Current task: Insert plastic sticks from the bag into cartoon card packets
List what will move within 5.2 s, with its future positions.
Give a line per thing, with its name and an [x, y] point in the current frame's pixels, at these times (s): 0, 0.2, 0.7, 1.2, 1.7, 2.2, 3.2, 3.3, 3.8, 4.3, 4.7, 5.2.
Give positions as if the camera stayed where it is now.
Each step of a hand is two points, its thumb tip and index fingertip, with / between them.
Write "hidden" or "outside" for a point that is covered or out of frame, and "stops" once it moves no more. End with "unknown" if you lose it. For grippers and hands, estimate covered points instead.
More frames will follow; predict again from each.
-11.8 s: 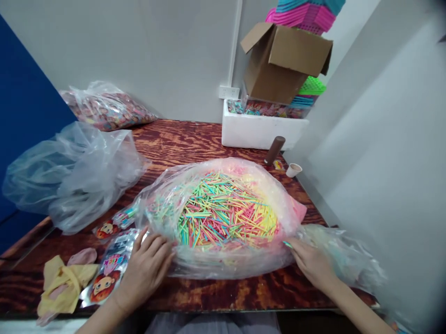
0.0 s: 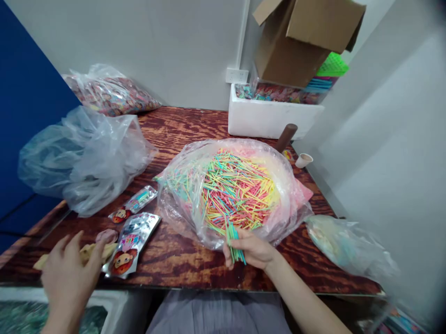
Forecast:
bunch of green plastic sticks: [235, 244] [210, 265] [196, 256] [205, 268] [207, 270] [207, 270] [207, 269] [206, 270] [208, 268] [207, 269] [206, 269] [227, 243]
yellow cloth: [82, 254] [74, 268] [74, 268] [78, 259] [85, 257] [96, 253] [81, 261] [79, 262] [44, 281] stops
cartoon card packet: [131, 245] [131, 245] [131, 245] [131, 245] [131, 245] [131, 245] [131, 245] [131, 245] [131, 245] [131, 242] [125, 246] [181, 284]
left hand: [112, 235]/[100, 224] [165, 235]/[171, 220] [170, 251]/[176, 234] [110, 255]/[102, 245] [93, 254]/[86, 246] [101, 247]/[98, 252] unknown
right hand: [230, 243]/[228, 245] [207, 270]/[205, 274] [187, 269]/[189, 270] [198, 269]/[193, 276] [199, 269]/[194, 277] [199, 270]/[194, 277] [199, 269]/[193, 276] [199, 270]/[193, 276] [200, 269]/[194, 274] [199, 269]/[194, 276] [198, 269]/[194, 276] [219, 243]/[213, 247]

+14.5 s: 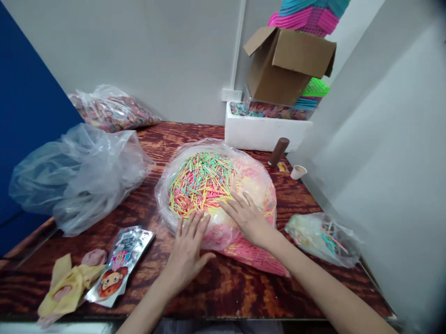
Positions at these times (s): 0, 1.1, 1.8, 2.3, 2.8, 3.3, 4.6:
large clear bag of colorful sticks: [217, 199] [219, 203] [219, 213] [217, 221] [210, 226] [214, 225] [233, 220]
yellow cloth: [68, 287] [68, 287] [68, 287] [68, 287] [68, 287] [68, 287] [73, 278]
left hand: [210, 247]/[210, 216] [185, 247]/[193, 248] [193, 261]/[199, 269] [187, 278]/[197, 280] [166, 289]/[183, 283] [195, 287]/[193, 257] [74, 285]/[77, 274]
right hand: [240, 217]/[221, 205] [253, 236]/[248, 240] [267, 214]/[264, 198] [272, 195]/[269, 198] [265, 214]/[263, 216] [296, 207]/[289, 194] [287, 234]/[282, 229]

